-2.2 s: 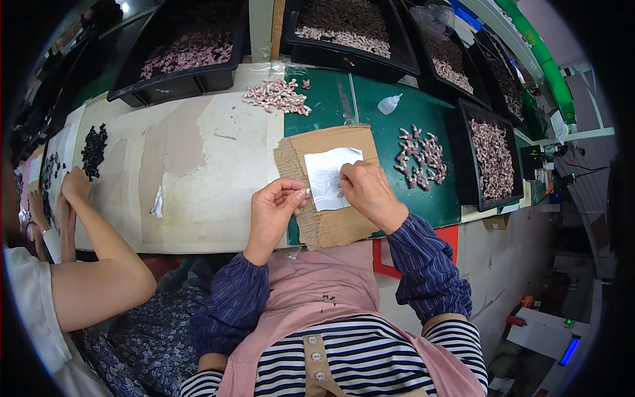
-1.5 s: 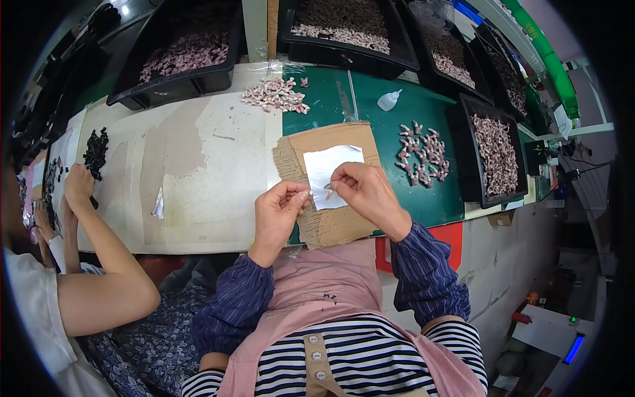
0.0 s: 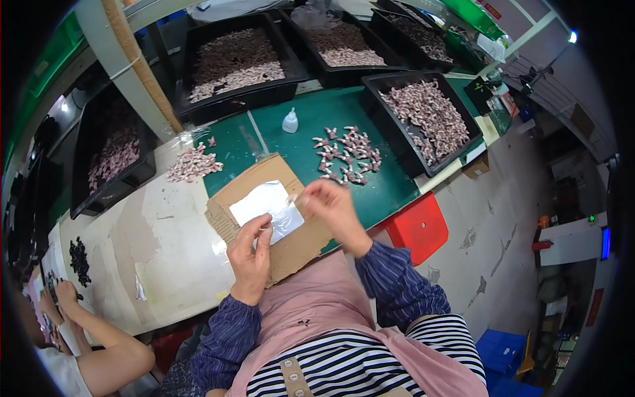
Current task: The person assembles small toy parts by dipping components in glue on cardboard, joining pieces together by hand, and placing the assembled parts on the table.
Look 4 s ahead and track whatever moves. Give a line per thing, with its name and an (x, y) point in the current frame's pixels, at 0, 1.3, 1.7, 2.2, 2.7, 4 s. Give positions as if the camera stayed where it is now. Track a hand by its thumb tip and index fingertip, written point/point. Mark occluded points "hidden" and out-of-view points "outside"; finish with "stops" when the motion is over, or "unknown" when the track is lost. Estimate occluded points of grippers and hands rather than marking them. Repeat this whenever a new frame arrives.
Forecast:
mauve toy figure body: (299, 200) (233, 145) (250, 164) (269, 201) (279, 216) (258, 236)
small pale toy limb: hidden hidden hidden (222, 219) (245, 237) (250, 240)
left hand: (267, 228)/(267, 221) (192, 196)/(190, 192) (196, 179)/(192, 180) (215, 220)/(219, 213) (239, 242)/(241, 236) (248, 244)/(247, 239)
right hand: (303, 196)/(304, 193) (233, 146)/(238, 143) (251, 167)/(252, 163) (272, 197)/(269, 195) (283, 214)/(280, 207) (262, 234)/(262, 228)

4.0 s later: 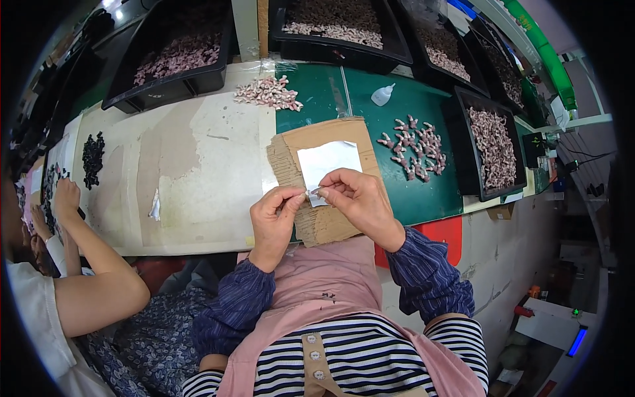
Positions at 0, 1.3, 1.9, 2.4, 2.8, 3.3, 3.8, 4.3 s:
mauve toy figure body: (317, 192) (365, 191) (367, 193) (366, 190) (369, 194) (380, 186) (370, 176) (366, 178)
handful of pale pink toy limbs: hidden hidden hidden (338, 33) (331, 11) (219, 138) (219, 150) (210, 151)
left hand: (302, 196)/(302, 191) (324, 38)/(324, 34) (350, 63)/(341, 49) (343, 44)/(336, 36) (334, 8)/(332, 9) (223, 140)/(214, 130) (231, 166)/(211, 140) (198, 164)/(198, 139)
right hand: (323, 191)/(324, 185) (371, 190)/(368, 185) (374, 194)/(369, 188) (373, 192)/(371, 187) (376, 194)/(373, 189) (385, 186)/(382, 181) (377, 179)/(375, 175) (370, 180)/(370, 175)

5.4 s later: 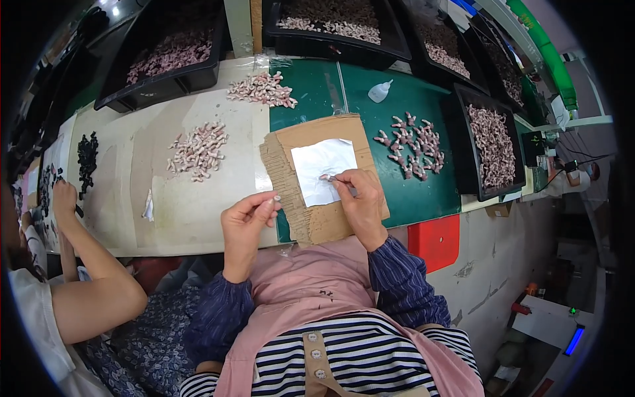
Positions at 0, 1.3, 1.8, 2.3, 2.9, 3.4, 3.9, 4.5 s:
mauve toy figure body: (326, 178) (312, 198) (314, 199) (330, 198) (479, 162) (465, 155) (425, 121) hidden
small pale toy limb: (277, 198) (305, 205) (311, 203) (318, 201) hidden hidden hidden hidden
left hand: (269, 202)/(273, 193) (301, 207)/(299, 199) (306, 203)/(304, 200) (310, 205)/(312, 196) (290, 203)/(292, 198) (282, 215)/(283, 211) (293, 216)/(297, 211) (276, 208)/(278, 201)
right hand: (339, 183)/(341, 180) (319, 202)/(322, 198) (316, 208)/(321, 203) (337, 203)/(337, 201) (478, 164)/(481, 162) (464, 162)/(466, 160) (430, 124)/(434, 124) (394, 121)/(393, 114)

